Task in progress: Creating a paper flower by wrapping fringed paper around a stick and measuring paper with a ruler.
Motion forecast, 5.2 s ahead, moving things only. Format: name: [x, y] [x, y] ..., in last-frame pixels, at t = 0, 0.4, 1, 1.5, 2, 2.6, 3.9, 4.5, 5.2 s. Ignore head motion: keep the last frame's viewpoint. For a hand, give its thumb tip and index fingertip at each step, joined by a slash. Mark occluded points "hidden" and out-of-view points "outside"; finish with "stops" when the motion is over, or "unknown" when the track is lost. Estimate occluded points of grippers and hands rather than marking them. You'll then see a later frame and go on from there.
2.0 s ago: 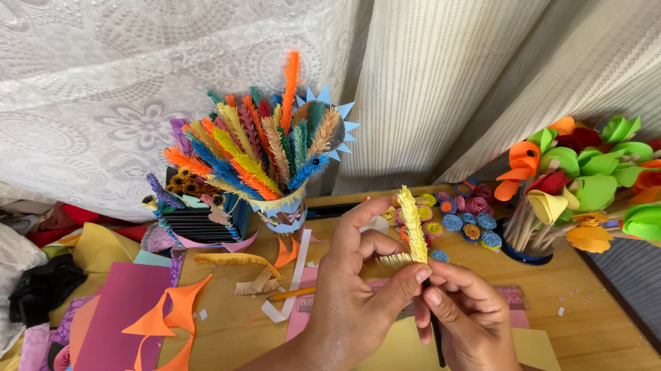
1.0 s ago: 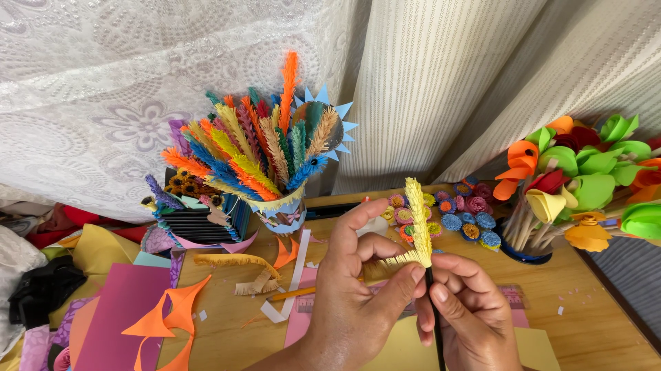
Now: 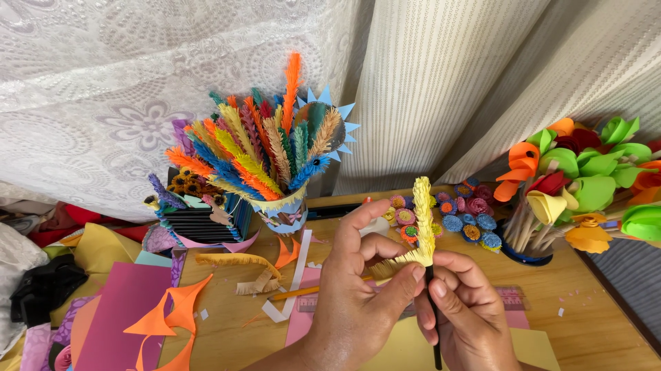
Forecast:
black stick with yellow fringed flower head: [429, 273] [428, 274] [446, 259] [457, 253] [457, 253] [432, 269] [432, 272] stops
yellow fringed paper strip: [401, 262] [400, 261] [407, 255] [413, 249] [421, 264] [421, 256] [398, 252] stops
left hand: [419, 268]/[388, 207] [419, 266]/[390, 207] [409, 266]/[379, 206] [403, 262]/[378, 201] [415, 274]/[411, 226] [418, 267]/[411, 269] [414, 259]/[401, 231] [413, 262]/[401, 232] [419, 263]/[394, 220]
right hand: [438, 286]/[432, 256] [438, 288]/[432, 259] [458, 268]/[437, 249] [468, 264]/[460, 241] [470, 265]/[468, 234] [444, 277]/[440, 251] [434, 284]/[432, 253] [443, 285]/[440, 250] [440, 284]/[434, 256]

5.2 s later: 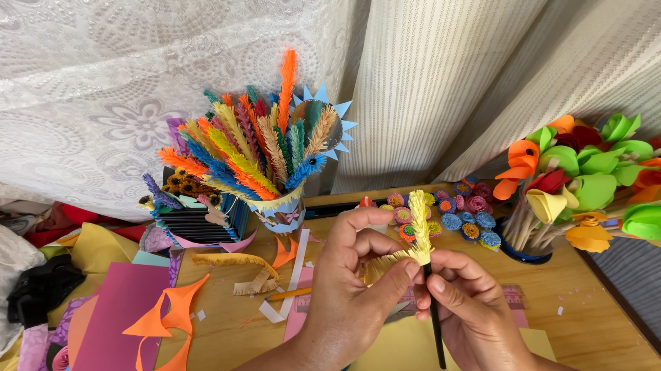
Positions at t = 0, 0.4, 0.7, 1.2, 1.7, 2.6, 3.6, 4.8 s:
black stick with yellow fringed flower head: [428, 274] [426, 277] [431, 270] [417, 226] [416, 230] [413, 238] [419, 232] [416, 231]
yellow fringed paper strip: [393, 259] [396, 260] [397, 258] [384, 211] [386, 213] [383, 218] [384, 221] [388, 220]
left hand: [415, 264]/[390, 220] [416, 268]/[389, 222] [427, 266]/[397, 217] [409, 213]/[374, 167] [404, 222]/[371, 168] [403, 224]/[372, 171] [408, 225]/[371, 167] [412, 231]/[372, 169]
right hand: [437, 285]/[431, 256] [437, 286]/[430, 256] [443, 283]/[440, 258] [426, 240]/[428, 203] [418, 248]/[427, 207] [422, 248]/[421, 218] [427, 244]/[427, 213] [418, 251]/[428, 217]

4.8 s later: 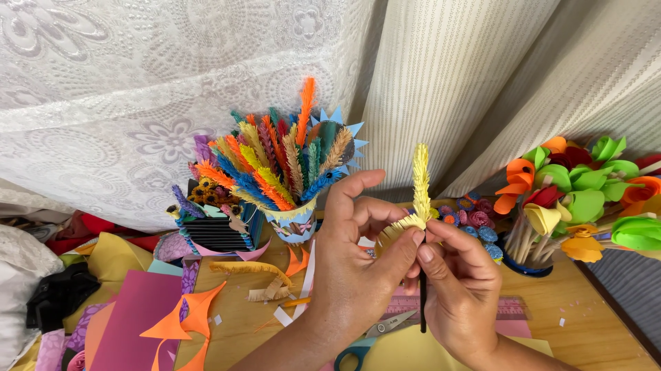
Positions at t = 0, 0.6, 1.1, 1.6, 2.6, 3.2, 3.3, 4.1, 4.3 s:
left hand: [419, 235]/[383, 180] [415, 232]/[384, 177] [419, 229]/[374, 166] [425, 245]/[379, 171] [420, 230]/[366, 159] stops
right hand: [424, 256]/[433, 225] [426, 257]/[433, 219] [439, 251]/[445, 213] [425, 258]/[436, 226] [421, 256]/[434, 218] [426, 260]/[435, 220] [426, 262]/[435, 221] [429, 258]/[436, 232] [431, 257]/[434, 233]

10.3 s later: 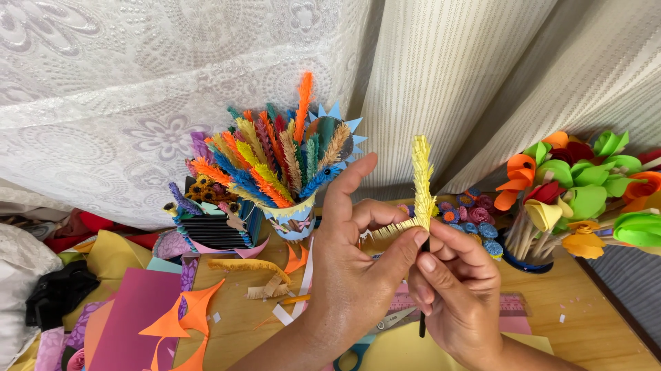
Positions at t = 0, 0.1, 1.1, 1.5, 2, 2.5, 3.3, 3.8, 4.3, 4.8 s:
black stick with yellow fringed flower head: [426, 237] [425, 237] [421, 239] [422, 233] [424, 233] [424, 232] [419, 226] [422, 226] stops

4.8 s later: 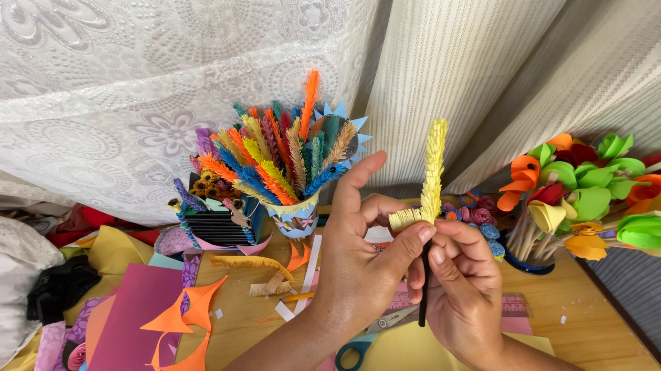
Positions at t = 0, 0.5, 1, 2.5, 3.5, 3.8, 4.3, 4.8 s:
black stick with yellow fringed flower head: [429, 223] [425, 220] [426, 221] [445, 208] [457, 209] [471, 194] [455, 186] [450, 187]
yellow fringed paper strip: [405, 217] [404, 219] [409, 213] [421, 219] [445, 218] [463, 199] [446, 201] [443, 203]
left hand: [430, 228]/[386, 160] [424, 225]/[379, 158] [423, 223]/[376, 158] [426, 231]/[382, 155] [460, 257]/[398, 176] [440, 253]/[435, 251] [437, 261]/[413, 262] [437, 261]/[414, 259]
right hand: [437, 255]/[436, 228] [421, 254]/[436, 227] [426, 251]/[439, 221] [444, 244]/[438, 221] [449, 234]/[442, 230] [461, 213]/[448, 205] [448, 215]/[432, 210] [442, 219]/[429, 213]

